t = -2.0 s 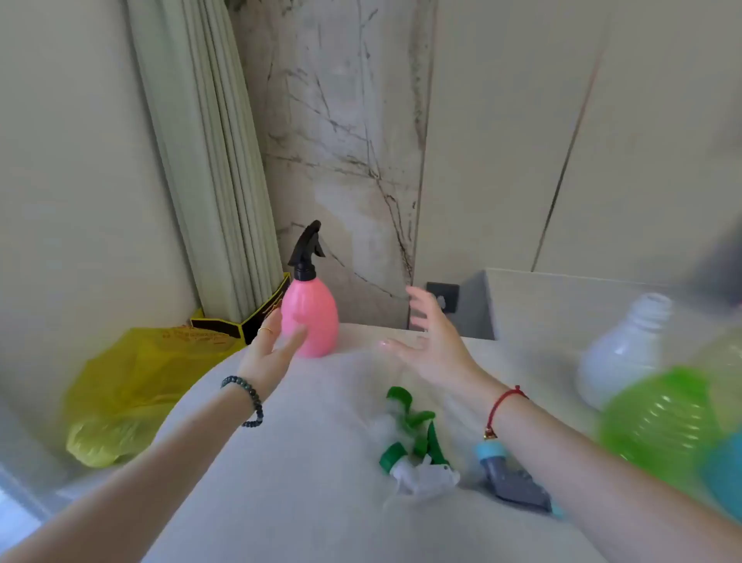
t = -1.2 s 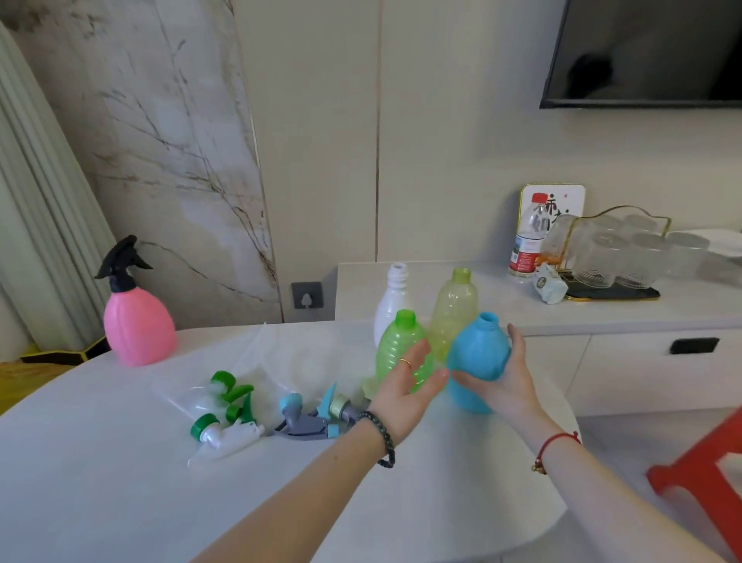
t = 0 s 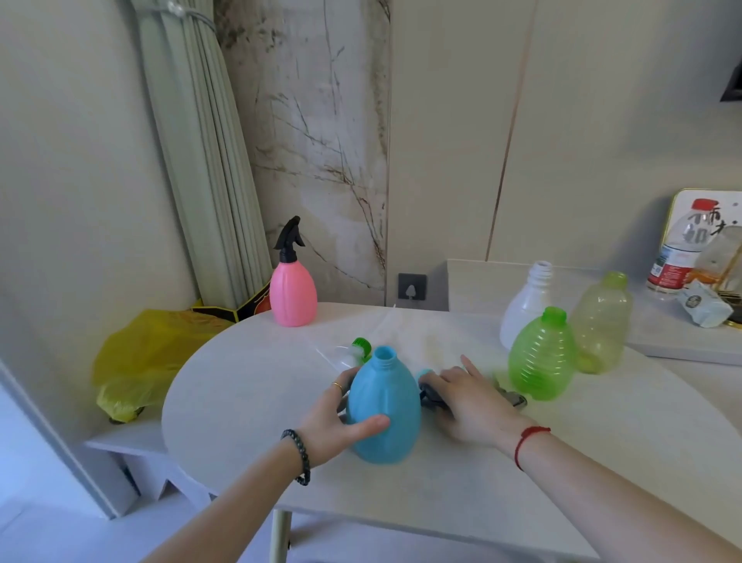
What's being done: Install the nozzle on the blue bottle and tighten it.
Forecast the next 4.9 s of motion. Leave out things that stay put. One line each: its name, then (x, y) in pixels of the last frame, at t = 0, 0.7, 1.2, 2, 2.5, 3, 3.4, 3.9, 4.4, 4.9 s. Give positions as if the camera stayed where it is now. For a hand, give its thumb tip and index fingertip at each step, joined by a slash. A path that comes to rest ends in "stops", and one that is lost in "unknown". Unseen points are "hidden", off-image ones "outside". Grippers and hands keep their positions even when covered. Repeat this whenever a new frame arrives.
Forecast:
blue bottle: (384, 407) (404, 405) (406, 406) (408, 406) (410, 407) (410, 408) (410, 407) (415, 412) (376, 370) (262, 317)
gray and blue spray nozzle: (431, 392) (470, 228) (460, 228) (417, 329) (413, 335) (407, 325) (416, 330) (424, 332) (379, 285) (261, 252)
left hand: (389, 421)/(376, 372) (409, 418)/(391, 367) (412, 419)/(391, 365) (414, 417)/(392, 365) (416, 418)/(393, 367) (418, 418)/(393, 366) (419, 418)/(394, 365) (419, 431)/(397, 364) (368, 365)/(358, 335) (258, 311)/(245, 297)
right hand: (438, 402)/(423, 377) (448, 240)/(454, 251) (440, 237)/(446, 248) (412, 341)/(407, 339) (415, 333)/(403, 330) (413, 322)/(388, 297) (397, 331)/(408, 318) (423, 311)/(406, 287) (371, 392)/(394, 338) (248, 326)/(269, 291)

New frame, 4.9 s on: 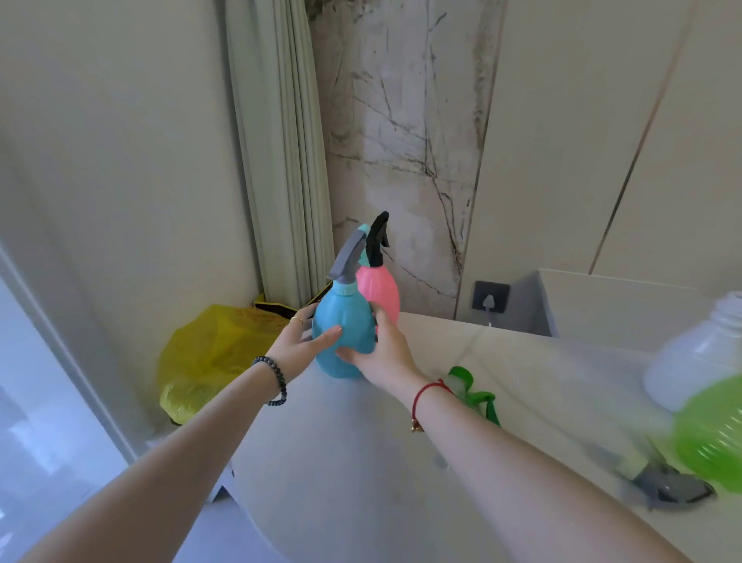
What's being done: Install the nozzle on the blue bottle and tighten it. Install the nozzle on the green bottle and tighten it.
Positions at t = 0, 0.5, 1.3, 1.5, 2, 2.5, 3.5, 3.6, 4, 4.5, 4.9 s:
green ribbed bottle: (714, 433) (714, 433) outside outside (596, 498) (603, 504) (603, 504) (603, 504) (603, 504) (605, 506) (599, 499)
white spray nozzle with dark green trigger: (467, 437) (467, 437) (467, 437) (467, 437) (467, 437) (467, 437) (545, 329) (608, 348) outside outside (643, 403)
left hand: (342, 325)/(323, 304) (300, 332)/(289, 308) outside/(729, 380) (737, 376)/(726, 350) (589, 508)/(582, 440) (465, 400)/(452, 371) (500, 337)/(506, 344) (562, 341)/(569, 348) (568, 439)/(550, 399) outside/(575, 433) (628, 543)/(568, 429)
right hand: (331, 344)/(354, 302) (415, 359)/(434, 297) (719, 439)/outside (734, 426)/outside (586, 547)/(604, 434) (652, 486)/(625, 393) (634, 381)/(638, 288) (633, 394)/(622, 300) outside (710, 337)/(704, 340) (620, 411)/(603, 405)

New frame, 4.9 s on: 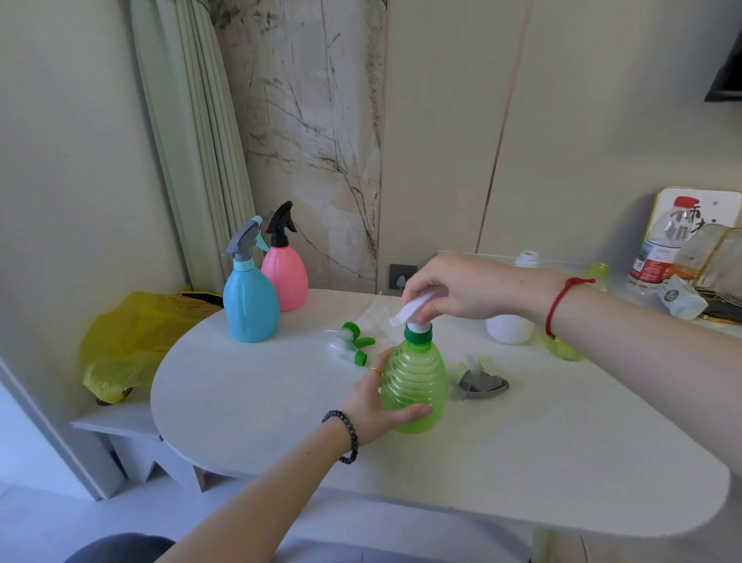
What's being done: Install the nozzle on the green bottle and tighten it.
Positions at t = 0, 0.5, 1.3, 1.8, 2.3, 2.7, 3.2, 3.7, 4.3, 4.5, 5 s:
left hand: (431, 409)/(407, 348) (431, 411)/(406, 349) (433, 412)/(403, 349) (434, 413)/(409, 348) (400, 334)/(379, 285) (414, 289)/(421, 284) stops
right hand: (411, 318)/(404, 317) (419, 320)/(432, 328) (410, 332)/(408, 332) (413, 333)/(413, 327) (400, 331)/(423, 328) (409, 343)/(415, 322) (410, 337)/(423, 316) (401, 343)/(419, 317) (413, 339)/(414, 318) (398, 344)/(414, 317) (411, 342)/(414, 309)

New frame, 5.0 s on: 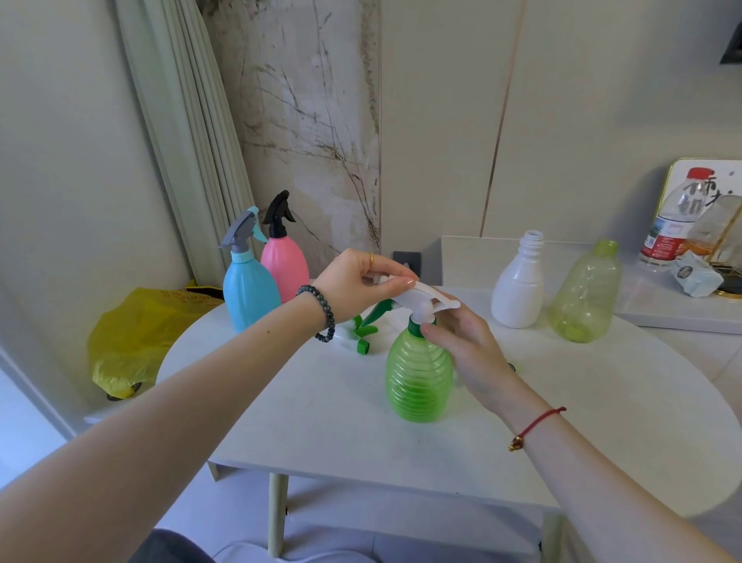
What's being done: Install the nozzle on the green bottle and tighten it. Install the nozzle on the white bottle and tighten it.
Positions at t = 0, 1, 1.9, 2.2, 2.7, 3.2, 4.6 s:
green ribbed bottle: (419, 375) (414, 374) (239, 325) (207, 337) stops
white spray nozzle with dark green trigger: (419, 297) (410, 297) (248, 251) (202, 272) (188, 266) stops
white bottle: (518, 286) (518, 286) (518, 286) (518, 286) (518, 286) (518, 286) (407, 338)
left hand: (410, 278)/(420, 272) (423, 410)/(402, 348) (220, 341)/(226, 307) (195, 349)/(205, 325) (130, 302)/(115, 279) (453, 261)/(445, 236) (387, 331)/(383, 305)
right hand: (410, 328)/(412, 295) (419, 334)/(404, 310) (234, 354)/(249, 289) (188, 364)/(228, 308) (279, 344)/(305, 284) (515, 287)/(556, 246) (390, 371)/(399, 314)

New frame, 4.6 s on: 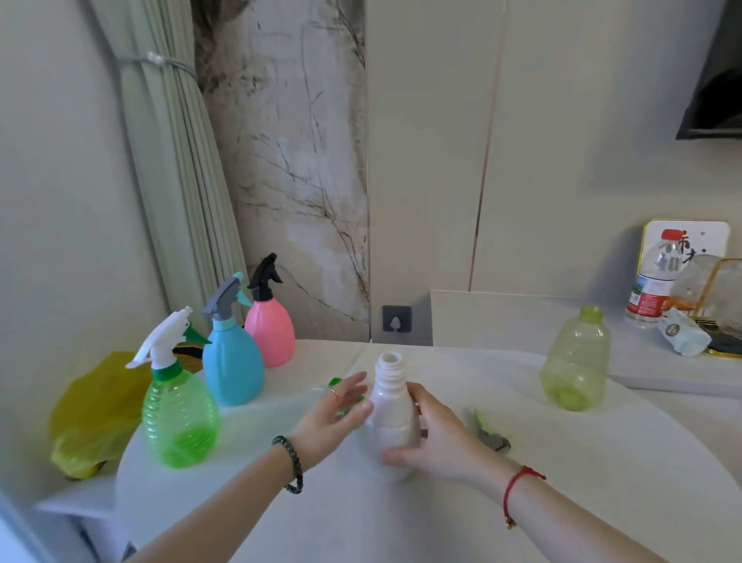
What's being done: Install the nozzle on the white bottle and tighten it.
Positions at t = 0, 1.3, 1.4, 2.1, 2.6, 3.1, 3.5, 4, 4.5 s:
translucent spray nozzle with green tip: (336, 385) (382, 314) (389, 308) (461, 158) (396, 289) (393, 339) (400, 329) stops
left hand: (372, 407)/(368, 376) (360, 298)/(360, 305) (367, 285)/(369, 292) (406, 437)/(378, 376) (405, 430)/(384, 381) stops
right hand: (374, 457)/(385, 388) (410, 303)/(351, 270) (415, 296)/(352, 266) (455, 185)/(450, 166) (397, 309)/(394, 294) (376, 361)/(381, 320) (379, 352)/(390, 343) (379, 357)/(398, 349) (366, 356)/(395, 357)

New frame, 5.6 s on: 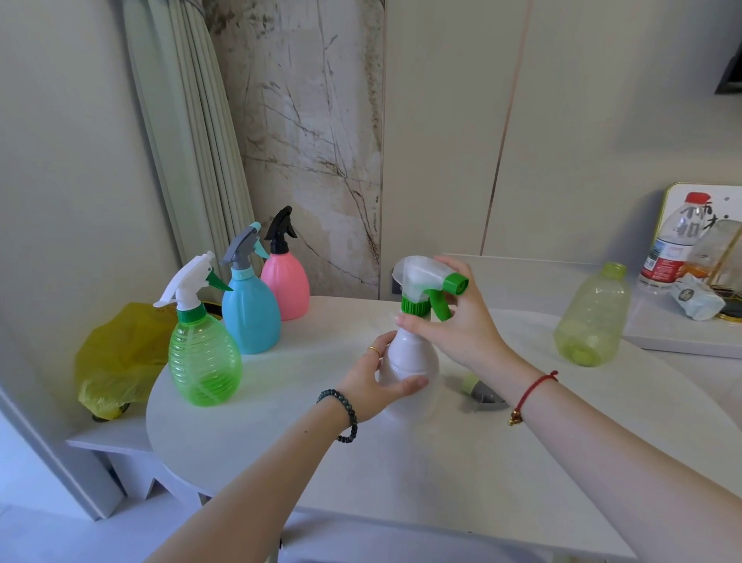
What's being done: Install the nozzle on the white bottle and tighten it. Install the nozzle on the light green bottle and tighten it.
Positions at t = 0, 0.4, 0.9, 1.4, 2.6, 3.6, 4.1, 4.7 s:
white bottle: (409, 366) (410, 366) (410, 368) (410, 368) (350, 299) (338, 289) stops
translucent spray nozzle with green tip: (425, 281) (426, 281) (425, 280) (425, 281) (391, 222) (336, 221) stops
gray and light green spray nozzle: (483, 392) (483, 392) (483, 392) (483, 392) (483, 392) (483, 392) (537, 402) (653, 321)
left hand: (426, 378)/(403, 332) (426, 378)/(403, 331) (426, 378)/(403, 332) (425, 378)/(405, 331) (351, 314)/(334, 276) (336, 327)/(338, 327) (430, 365)/(425, 355) (609, 313)/(572, 278)
right hand: (397, 317)/(428, 260) (407, 318)/(420, 271) (412, 315)/(429, 266) (400, 311)/(412, 294) (346, 269)/(368, 247) (432, 333)/(429, 314) (520, 405)/(510, 389) (652, 285)/(649, 298)

